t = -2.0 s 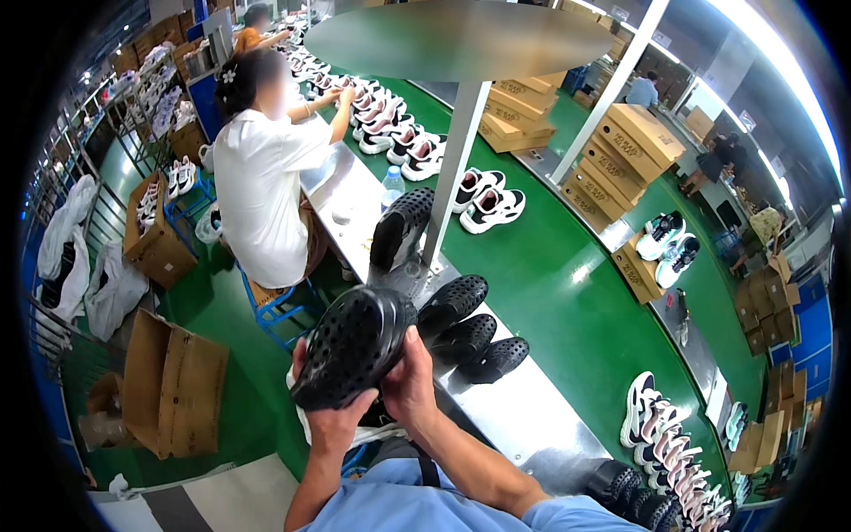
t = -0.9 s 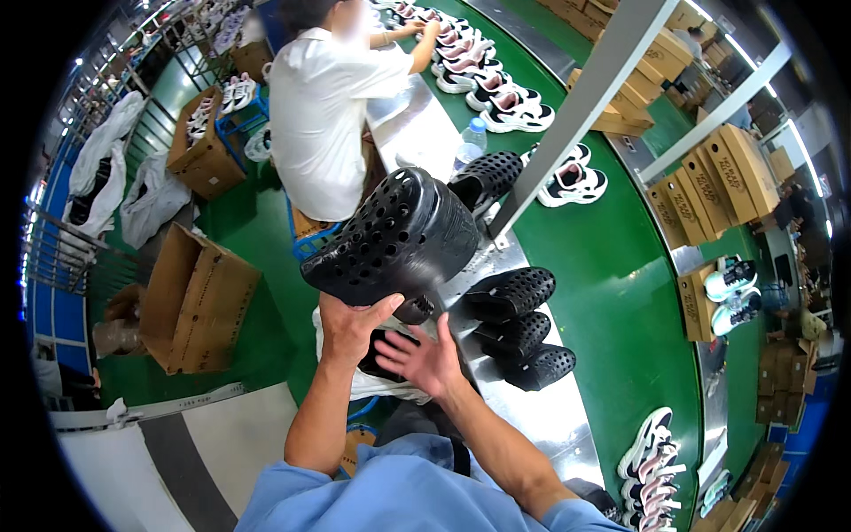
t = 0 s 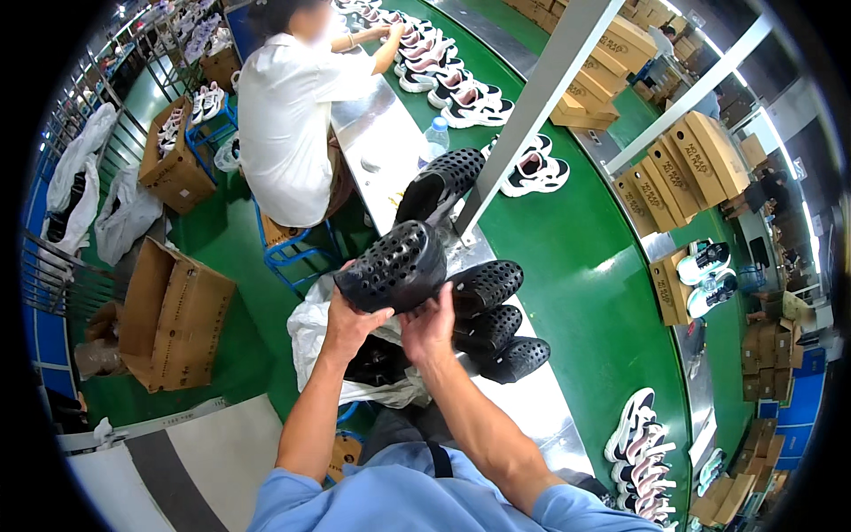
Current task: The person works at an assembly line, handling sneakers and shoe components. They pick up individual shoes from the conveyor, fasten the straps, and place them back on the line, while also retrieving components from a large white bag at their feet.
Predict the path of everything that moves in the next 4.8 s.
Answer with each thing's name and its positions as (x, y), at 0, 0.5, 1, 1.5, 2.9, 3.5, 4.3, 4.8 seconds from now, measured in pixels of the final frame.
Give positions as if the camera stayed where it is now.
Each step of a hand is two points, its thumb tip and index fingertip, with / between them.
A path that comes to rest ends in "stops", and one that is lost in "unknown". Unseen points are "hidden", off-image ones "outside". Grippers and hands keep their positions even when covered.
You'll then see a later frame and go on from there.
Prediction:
stack of black perforated shoe inserts: (392, 269) (449, 249) (454, 250) (445, 255) stops
stack of black perforated shoe inserts: hidden hidden hidden hidden (355, 368) (335, 375) (365, 382) (366, 322)
left hand: (396, 313)/(368, 261) (441, 283)/(417, 239) (441, 288)/(422, 229) (328, 376)/(328, 376) (369, 388)/(362, 367) (335, 388)/(328, 367) (345, 424)/(325, 374) (372, 357)/(337, 298)
right hand: (451, 282)/(418, 278) (429, 422)/(418, 428) (425, 435)/(415, 439) (444, 441)/(453, 429) (462, 440)/(484, 428) (460, 431)/(480, 419) (386, 370)/(380, 352) (453, 414)/(471, 383)

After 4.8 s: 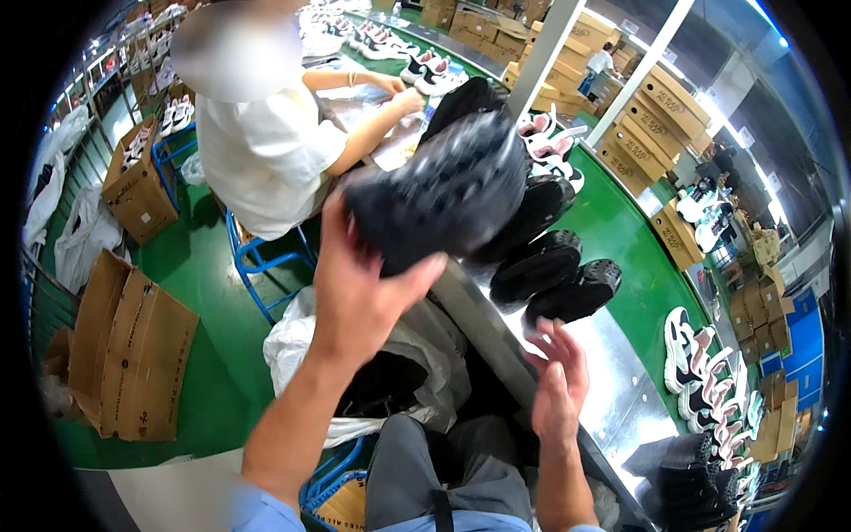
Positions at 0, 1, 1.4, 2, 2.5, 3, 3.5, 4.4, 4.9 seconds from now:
stack of black perforated shoe inserts: (439, 190) (511, 150) (519, 159) stops
white, black and pink sneaker: (682, 348) (682, 348) (682, 348) (682, 348) (675, 329) (681, 335) (649, 358) stops
white, black and pink sneaker: (701, 378) (701, 378) (701, 378) (701, 378) (690, 358) (701, 360) (673, 382) (649, 398) (652, 414)
black perforated shoe insert: hidden hidden hidden hidden hidden hidden hidden (678, 434) (660, 420)
left hand: (443, 267)/(378, 181) (507, 177)/(476, 123) (455, 199)/(421, 149) (633, 424)/(637, 410) (670, 382)/(681, 370) (685, 352)/(693, 349) (666, 383)/(688, 354) (661, 387)/(655, 386) (653, 426)/(663, 384)
right hand: (555, 364)/(554, 325) (587, 407)/(590, 400) (579, 413)/(584, 406) (638, 407)/(651, 402) (678, 393)/(683, 389) (690, 379)/(692, 382) (685, 448)/(688, 452) (688, 449)/(675, 474) (657, 434)/(666, 434)

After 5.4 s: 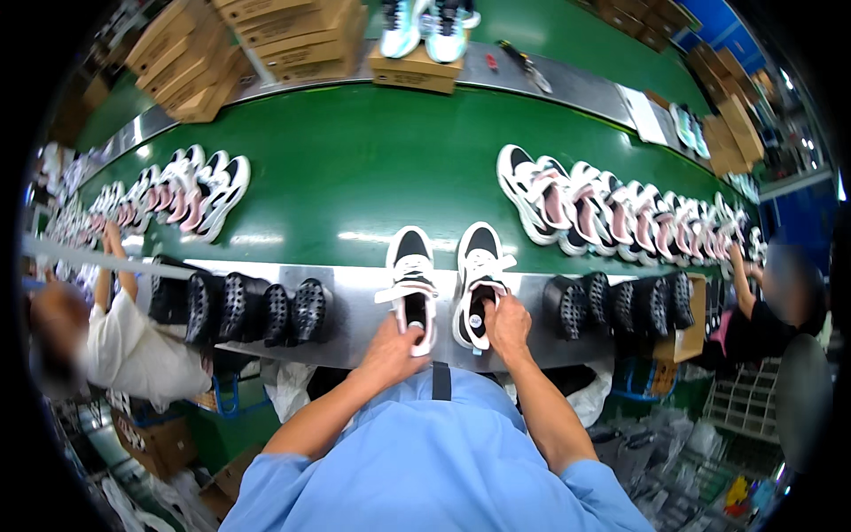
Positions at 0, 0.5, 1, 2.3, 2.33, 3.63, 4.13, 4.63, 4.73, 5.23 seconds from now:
white, black and pink sneaker: (412, 287) (397, 288) (397, 288) (428, 280) (429, 281) (413, 281) stops
black perforated shoe insert: hidden hidden (318, 299) (439, 289) (436, 290) hidden hidden hidden hidden hidden
left hand: (426, 355)/(421, 332) (231, 333)/(212, 328) (324, 357)/(295, 342) (427, 273)/(428, 266) (426, 273)/(428, 265) (395, 302)/(391, 274) (396, 305)/(395, 294) (396, 303)/(394, 291) (395, 303)/(394, 291) (411, 308)/(416, 302)
right hand: (487, 300)/(500, 298) (494, 324)/(503, 324) (371, 326)/(370, 315) (432, 307)/(435, 291) (430, 304)/(433, 291) (416, 310)/(397, 297) (424, 294)/(426, 290) (407, 314)/(400, 301) (406, 313)/(403, 302) (452, 280)/(459, 289)

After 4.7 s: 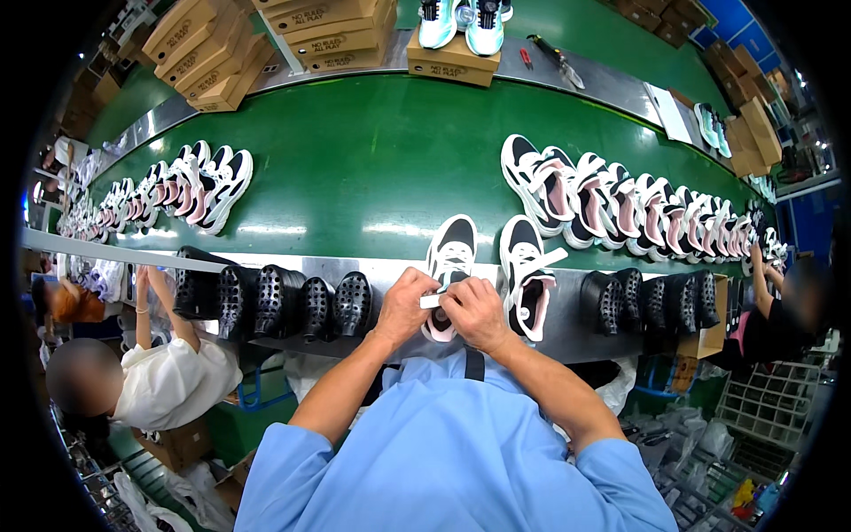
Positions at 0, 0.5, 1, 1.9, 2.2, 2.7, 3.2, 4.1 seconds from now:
white, black and pink sneaker: (449, 275) (450, 276) (451, 285) (455, 347) (451, 351) (452, 336) (439, 278) (434, 280)
left hand: (436, 297)/(435, 286) (453, 303)/(458, 297) (438, 335)/(415, 310) (409, 363)/(421, 319) (412, 354)/(430, 319) (416, 369)/(403, 338) (435, 324)/(423, 316) (490, 312)/(480, 312)
right hand: (449, 308)/(447, 297) (495, 274)/(502, 283) (471, 293)/(467, 259) (455, 350)/(461, 349) (445, 355)/(455, 351) (471, 329)/(481, 322) (457, 314)/(460, 305) (514, 306)/(521, 292)

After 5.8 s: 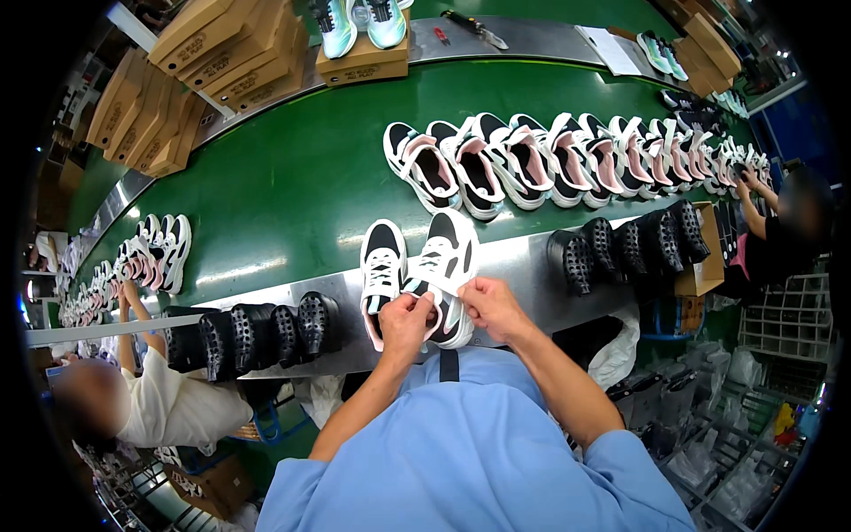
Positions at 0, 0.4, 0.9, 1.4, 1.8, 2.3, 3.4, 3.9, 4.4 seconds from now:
white, black and pink sneaker: (382, 279) (382, 279) (382, 279) (382, 279) (382, 279) (382, 279) (382, 279) (410, 273) (404, 259)
white, black and pink sneaker: (444, 275) (442, 273) (449, 274) (457, 273) (469, 282) (473, 276) (462, 267) (453, 269) (468, 256)
left hand: (429, 295)/(429, 308) (432, 294)/(431, 307) (439, 300)/(431, 313) (438, 295)/(438, 308) (450, 304)/(446, 317) (452, 298)/(452, 310) (467, 301)/(466, 295) (434, 344)/(446, 324) (459, 324)/(448, 302)
right hand: (458, 286)/(462, 297) (453, 294)/(453, 302) (452, 294)/(459, 306) (475, 277)/(483, 295) (467, 294)/(479, 305) (470, 299)/(481, 313) (481, 301)/(492, 300) (473, 301)/(483, 297) (536, 215)/(537, 180)

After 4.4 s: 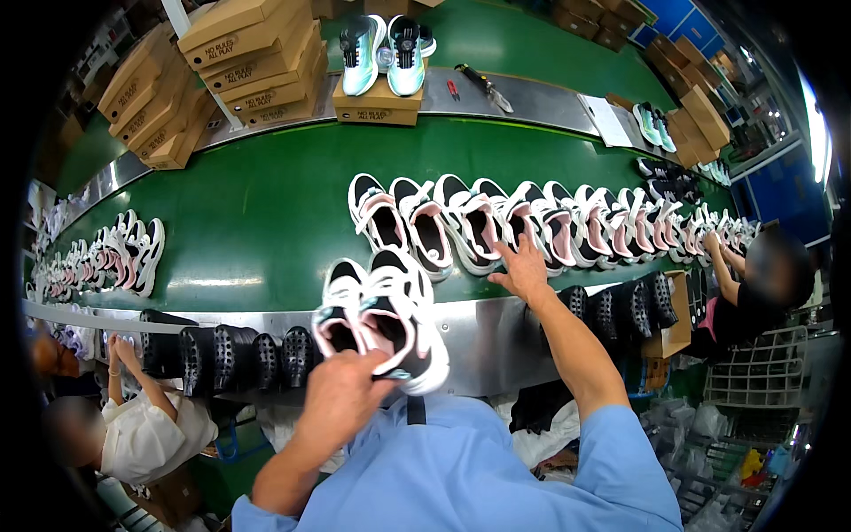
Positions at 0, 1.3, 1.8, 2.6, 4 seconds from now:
white, black and pink sneaker: (346, 315) (235, 246) stops
white, black and pink sneaker: (404, 319) (270, 244) stops
white, black and pink sneaker: (379, 215) (368, 233) (380, 330) (384, 336) (384, 336)
white, black and pink sneaker: (424, 226) (416, 225) (433, 310) (439, 314) (455, 297)
black perforated shoe insert: hidden hidden hidden (609, 313) (466, 312)
left hand: (392, 380)/(384, 359) (390, 260)/(392, 243) (423, 328)/(412, 292) (436, 302)/(441, 305) (476, 297)/(461, 293)
right hand: (491, 278)/(495, 244) (419, 255)/(433, 238) (431, 363)/(445, 346) (602, 337)/(616, 338) (463, 330)/(475, 311)

